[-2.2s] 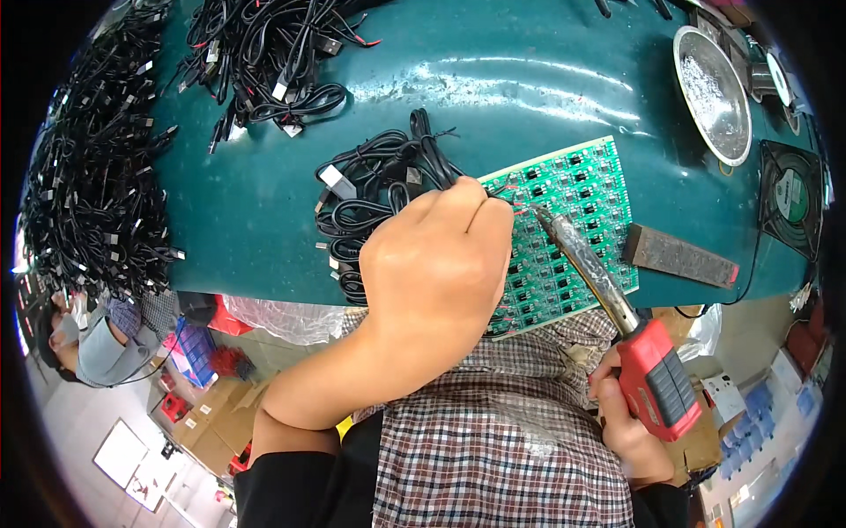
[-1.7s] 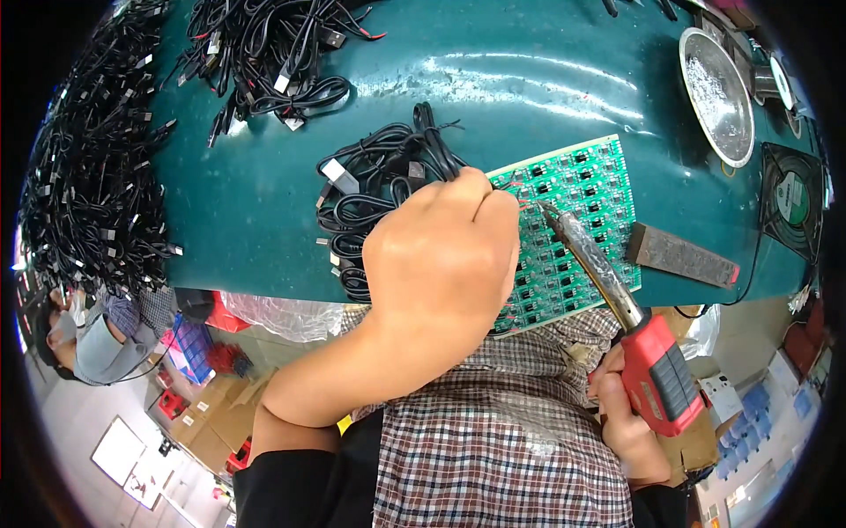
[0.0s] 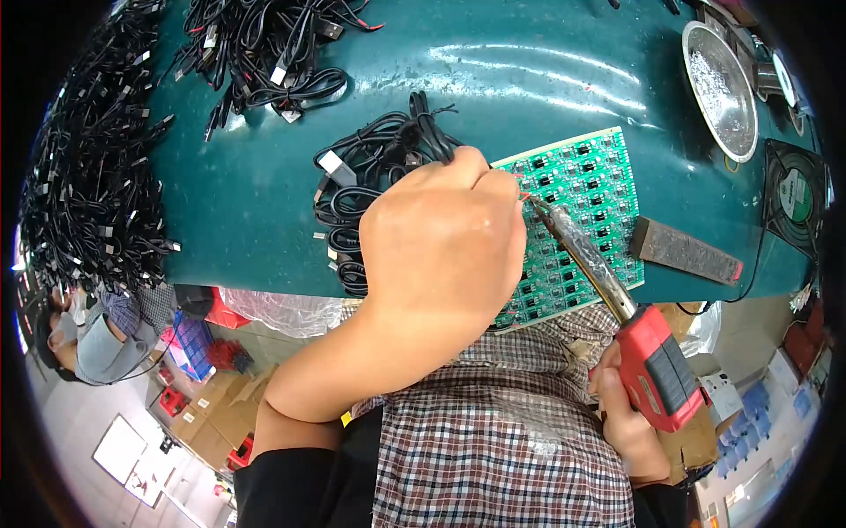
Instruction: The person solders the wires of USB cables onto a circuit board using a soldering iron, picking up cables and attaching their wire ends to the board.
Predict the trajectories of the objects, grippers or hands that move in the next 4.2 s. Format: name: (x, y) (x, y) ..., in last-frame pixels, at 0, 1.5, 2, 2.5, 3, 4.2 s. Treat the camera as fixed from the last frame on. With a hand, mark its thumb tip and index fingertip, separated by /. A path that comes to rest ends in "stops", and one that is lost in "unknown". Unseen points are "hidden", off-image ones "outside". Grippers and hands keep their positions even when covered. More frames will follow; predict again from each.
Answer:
red soldering gun: (644, 338) (647, 345) (649, 346) (660, 339) (676, 319) (717, 257)
black bundled USB cable: hidden (349, 215) (350, 216) (389, 216) stops
black bundled USB cable: (299, 90) (299, 90) (299, 90) (299, 90) (298, 93) (523, 332)
right hand: (590, 378)/(598, 355) (593, 387)/(596, 361) (592, 386)/(596, 365) (613, 373)/(611, 365) (631, 354)/(639, 328) (613, 303)/(665, 244)

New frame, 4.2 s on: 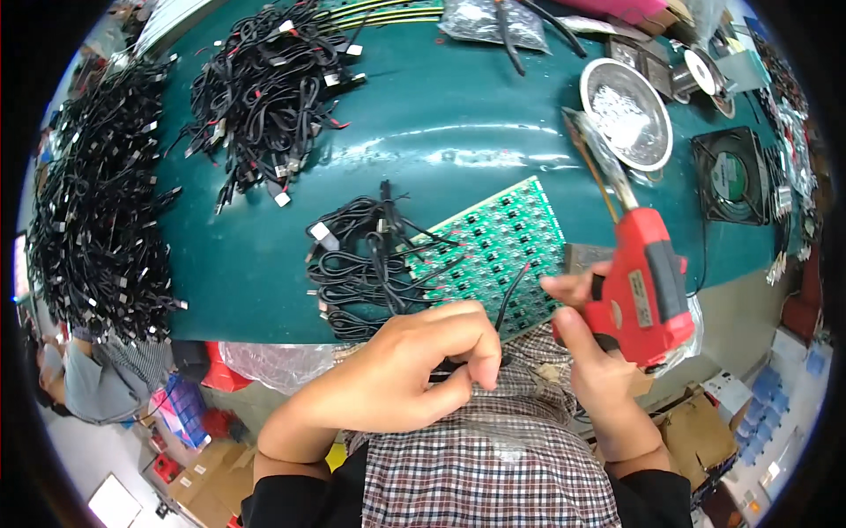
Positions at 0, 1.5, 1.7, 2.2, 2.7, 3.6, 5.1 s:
red soldering gun: (638, 257) (605, 274) (592, 283) (603, 280) (587, 290) (569, 303) (604, 354)
black bundled USB cable: (476, 350) (495, 340) (497, 335) (454, 324) (457, 324) (479, 309) hidden
left hand: (462, 372)/(473, 377) (483, 358)/(484, 350) (477, 348)/(483, 341) (469, 312)/(468, 309) (470, 313)/(470, 308) (465, 302)/(467, 296) (457, 269)/(456, 267)
right hand: (553, 318)/(589, 261) (514, 348)/(533, 297) (507, 344)/(535, 302) (516, 337)/(531, 302) (505, 340)/(529, 303) (498, 350)/(522, 309) (567, 398)/(569, 380)

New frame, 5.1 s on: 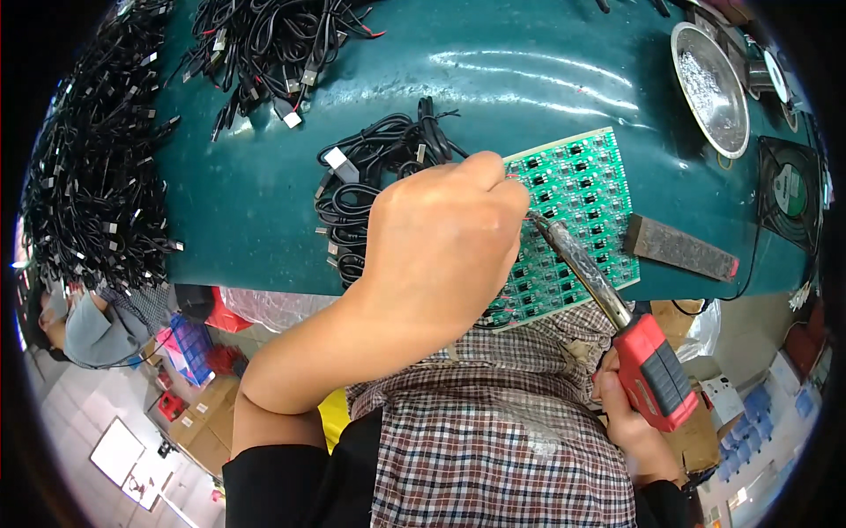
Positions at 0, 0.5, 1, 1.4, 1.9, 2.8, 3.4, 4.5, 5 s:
red soldering gun: (640, 342) (650, 345) (653, 356) (646, 355) (642, 357) (689, 338) (688, 327) (685, 322) (684, 318)
black bundled USB cable: hidden hidden hidden hidden hidden hidden (297, 95) (334, 69) (305, 80)
left hand: (502, 220)/(502, 218) (500, 221)/(500, 218) (500, 221)/(498, 216) (506, 214)/(504, 203) (509, 210)/(502, 199) (500, 252)/(487, 252) (313, 86)/(300, 83) (358, 75)/(335, 65) (336, 69)/(327, 58)
right hand: (592, 383)/(598, 364) (596, 384)/(604, 360) (600, 391)/(604, 372) (594, 391)/(599, 374) (594, 396)/(595, 378) (641, 363)/(646, 353) (643, 357)/(647, 346) (638, 353)/(643, 335) (638, 352)/(644, 337)

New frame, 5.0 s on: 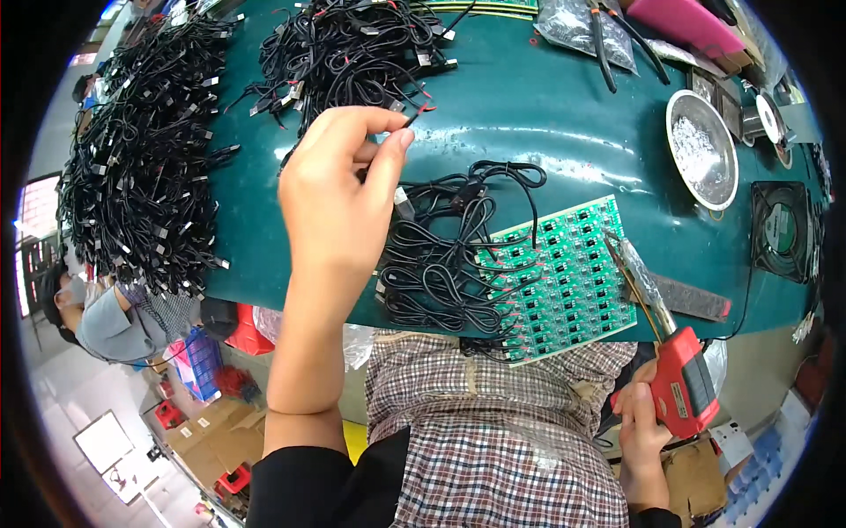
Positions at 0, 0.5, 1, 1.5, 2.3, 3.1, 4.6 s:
red soldering gun: (678, 355) (674, 354) (651, 330) (637, 332) (639, 393) (648, 388) (647, 400)
black bundled USB cable: (377, 143) (511, 325) (517, 324) (521, 311) (541, 283) (540, 283) (546, 290)
left hand: (402, 138)/(395, 127) (528, 319)/(532, 310) (536, 311)/(532, 310) (532, 301)/(529, 300) (526, 289)/(523, 290) (529, 294)/(515, 299) (534, 295)/(531, 297)
right hand: (636, 386)/(642, 373) (609, 389)/(626, 359) (569, 387)/(602, 312) (562, 390)/(587, 318) (596, 426)/(601, 412) (600, 424)/(605, 406) (599, 435)/(601, 421)

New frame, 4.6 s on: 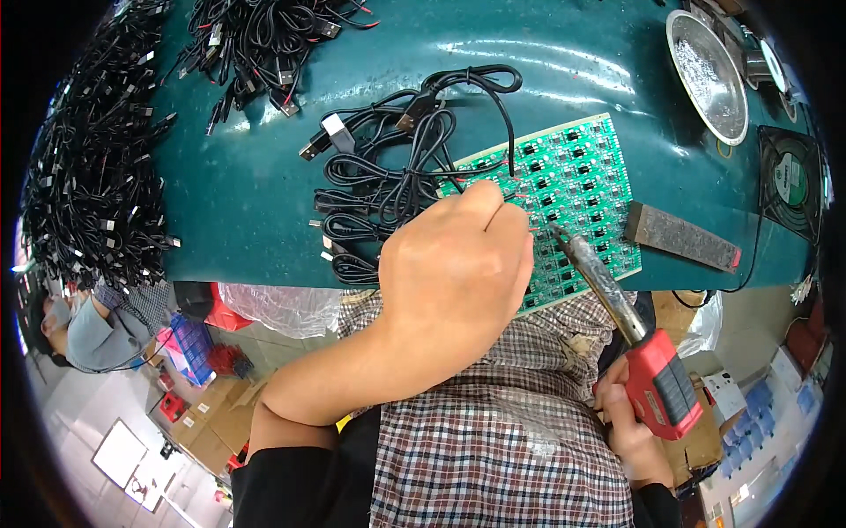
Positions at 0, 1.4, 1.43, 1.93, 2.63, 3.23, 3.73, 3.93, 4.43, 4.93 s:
red soldering gun: (650, 356) (672, 330) (672, 330) (674, 327) (680, 326) (677, 240) (627, 272) (644, 256) (697, 314) (663, 353)
black bundled USB cable: (530, 231) (380, 229) (380, 229) (380, 229) (380, 229) (380, 229) (380, 229) (380, 229) hidden hidden
black bundled USB cable: hidden (231, 74) (228, 72) (167, 101) (196, 220) (492, 292) (408, 293) (411, 277) (348, 260) (347, 262)
tangled black USB cables: hidden (265, 18) (257, 29) (206, 129) (246, 145) (274, 157) stops
left hand: (515, 237)/(511, 240) (185, 74)/(184, 75) (175, 76)/(176, 75) (84, 127)/(97, 105) (232, 106)/(236, 95) (526, 297)/(524, 287) (501, 335)/(514, 311) (510, 302)/(521, 295) (512, 239)/(510, 232) (515, 234)/(506, 228)
right hand: (599, 396)/(601, 380) (624, 369)/(633, 337) (624, 368)/(633, 337) (628, 364)/(630, 341) (627, 358)/(638, 329) (559, 314)/(605, 238) (545, 307)/(584, 273) (553, 302)/(596, 265) (615, 368)/(637, 325) (604, 397)/(611, 374)

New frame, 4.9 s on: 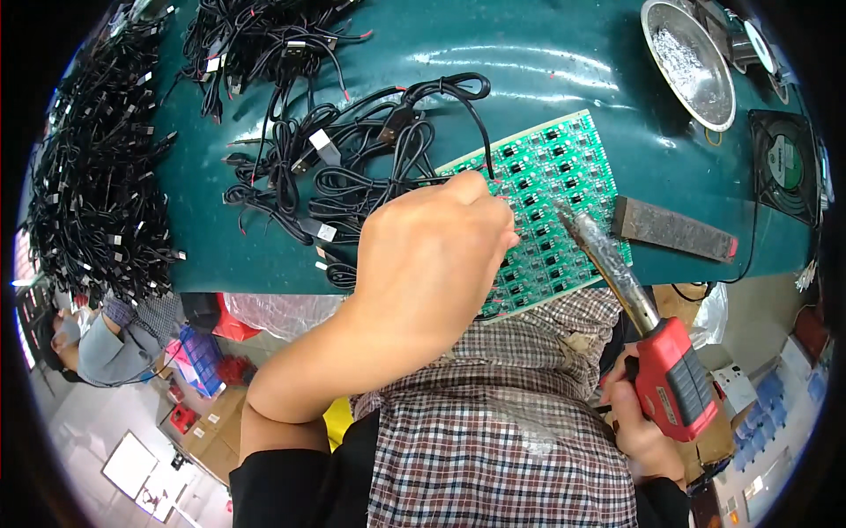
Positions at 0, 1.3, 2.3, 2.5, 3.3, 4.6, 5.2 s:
red soldering gun: (662, 348) (647, 351) (649, 350) (657, 346) (667, 340) (642, 358) (643, 359)
black bundled USB cable: (342, 269) (343, 270) (467, 306) (455, 295) stops
left hand: (502, 236)/(493, 231) (501, 234)/(492, 234) (503, 232)/(496, 225) (511, 227)/(499, 218) (502, 240)/(505, 228) (504, 238)/(509, 230) (505, 238)/(511, 231)
right hand: (604, 395)/(610, 372) (597, 397)/(604, 377) (598, 395)/(600, 378) (612, 385)/(620, 377) (620, 377)/(627, 371) (598, 401)/(602, 385) (598, 400)/(603, 382)

